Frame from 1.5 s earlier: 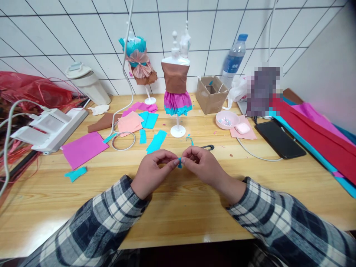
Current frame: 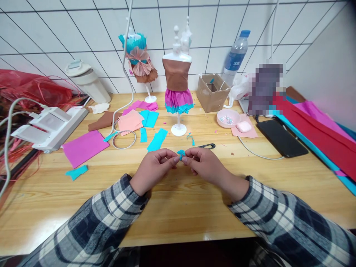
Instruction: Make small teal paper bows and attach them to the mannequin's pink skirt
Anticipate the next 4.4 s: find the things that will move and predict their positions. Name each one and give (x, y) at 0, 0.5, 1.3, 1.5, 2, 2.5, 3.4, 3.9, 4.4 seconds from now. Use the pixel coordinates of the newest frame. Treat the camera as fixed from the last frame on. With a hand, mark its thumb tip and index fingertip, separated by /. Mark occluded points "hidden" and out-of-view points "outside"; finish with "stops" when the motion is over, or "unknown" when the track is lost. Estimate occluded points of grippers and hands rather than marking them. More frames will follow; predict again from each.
small teal paper bow: (181, 154) (182, 159) (181, 159) (182, 160) (182, 160) (179, 160) (179, 159) (172, 155) (164, 148)
black thread snips: (207, 146) (207, 146) (207, 146) (207, 146) (207, 146) (207, 146) (207, 146) (196, 147) (193, 151)
left hand: (182, 158)/(179, 161) (181, 159)/(179, 161) (183, 164)/(180, 166) (182, 162)/(180, 164) (180, 164)/(180, 167) (179, 160)/(177, 164) (180, 161)/(179, 160) (174, 154)/(172, 156) (167, 149)/(165, 148)
right hand: (182, 159)/(185, 165) (183, 162)/(186, 166) (185, 162)/(184, 164) (185, 162)/(186, 164) (180, 166)/(184, 167) (180, 160)/(181, 158) (183, 158)/(184, 160) (199, 146)/(197, 143) (197, 151)/(197, 152)

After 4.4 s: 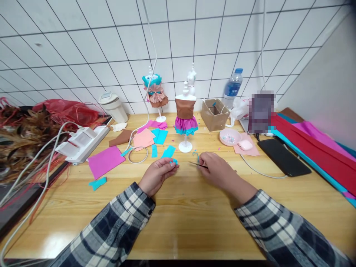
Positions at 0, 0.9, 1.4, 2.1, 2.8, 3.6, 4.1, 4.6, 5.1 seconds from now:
small teal paper bow: (174, 162) (178, 166) (179, 168) (180, 168) (181, 167) (182, 172) (183, 170) (182, 170) (183, 178)
black thread snips: (199, 165) (184, 176) (185, 177) (186, 176) (186, 172) (187, 173) (187, 172) (198, 164) (210, 162)
left hand: (177, 163)/(175, 162) (181, 167)/(181, 170) (182, 170)/(181, 169) (183, 170)/(181, 169) (184, 169)/(182, 169) (186, 174)/(184, 172) (187, 173)/(185, 172) (187, 173)/(182, 162) (187, 178)/(182, 156)
right hand: (203, 166)/(203, 166) (183, 174)/(183, 179) (183, 176)/(183, 178) (185, 174)/(186, 178) (186, 172)/(187, 177) (186, 173)/(187, 178) (186, 173)/(187, 178) (199, 165)/(198, 162) (184, 175)/(187, 177)

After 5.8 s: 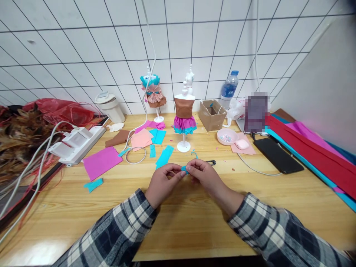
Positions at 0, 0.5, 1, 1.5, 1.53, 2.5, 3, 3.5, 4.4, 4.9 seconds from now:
small teal paper bow: (185, 170) (184, 173) (183, 171) (180, 170) (180, 169) (178, 172) (183, 176) stops
black thread snips: (211, 162) (211, 162) (211, 162) (211, 162) (211, 162) (197, 167) (192, 175) stops
left hand: (186, 172)/(184, 172) (184, 170)/(181, 172) (187, 174)/(183, 173) (183, 171)/(181, 170) (182, 170)/(180, 169) (183, 173)/(178, 173) (187, 178)/(183, 179) stops
right hand: (185, 167)/(188, 170) (183, 171)/(185, 168) (186, 172)/(186, 169) (184, 172)/(186, 174) (184, 173)/(185, 174) (200, 171)/(195, 166) (194, 168)/(199, 180) stops

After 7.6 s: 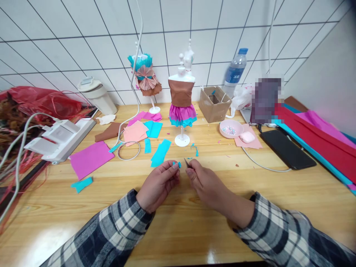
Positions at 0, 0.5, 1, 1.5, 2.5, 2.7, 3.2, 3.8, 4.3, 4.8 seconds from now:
small teal paper bow: (177, 165) (180, 170) (184, 172) (186, 185) stops
black thread snips: (188, 165) (196, 168) (218, 172) stops
thin roll of double-sided tape: (129, 150) (129, 150) (129, 150) (129, 150) (127, 153) (131, 146) (169, 157) (168, 157) (167, 159) (172, 167)
left hand: (180, 165)/(178, 168) (184, 172)/(179, 170) (184, 173)/(182, 172) (177, 181)/(186, 183) (132, 159)/(132, 160) (136, 150)/(138, 152) (166, 170)/(168, 170) (173, 174)/(178, 170) (173, 174)/(177, 171) (173, 174)/(173, 180)
right hand: (187, 170)/(188, 174) (192, 169)/(190, 160) (189, 172)/(189, 173) (186, 179)/(188, 182) (193, 171)/(189, 171) (193, 167)/(190, 168) (171, 171)/(172, 160) (177, 169)/(179, 164) (180, 168)/(178, 162) (179, 173)/(179, 176)

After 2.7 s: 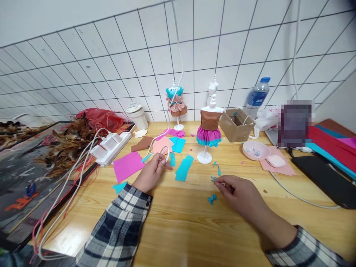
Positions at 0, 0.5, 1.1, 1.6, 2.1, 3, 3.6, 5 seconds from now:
thin roll of double-sided tape: (162, 157) (197, 172) (196, 172) (195, 173) (200, 181) (175, 164) stops
left hand: (167, 161)/(168, 163) (195, 183)/(196, 184) (199, 189)/(205, 185) (200, 188)/(203, 186) (201, 188)/(200, 194) (195, 177)/(196, 181) (202, 186)/(205, 189) (203, 188)/(207, 189)
right hand: (218, 184)/(215, 185) (200, 184)/(201, 175) (205, 183)/(206, 180) (208, 183)/(206, 177) (207, 188)/(206, 191) (208, 182)/(209, 186) (211, 182)/(209, 173) (207, 188)/(203, 185)

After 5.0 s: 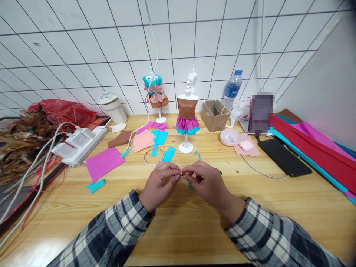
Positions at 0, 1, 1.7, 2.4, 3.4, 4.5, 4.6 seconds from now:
small white piece of tape: (181, 173) (180, 175) (178, 173) (178, 173) (181, 175) (187, 169) (190, 168)
right hand: (185, 175)/(182, 172) (183, 176)/(180, 175) (184, 177)/(177, 172) (183, 177)/(177, 172) (184, 175)/(182, 176) (188, 167)/(191, 169) (189, 165)/(195, 168)

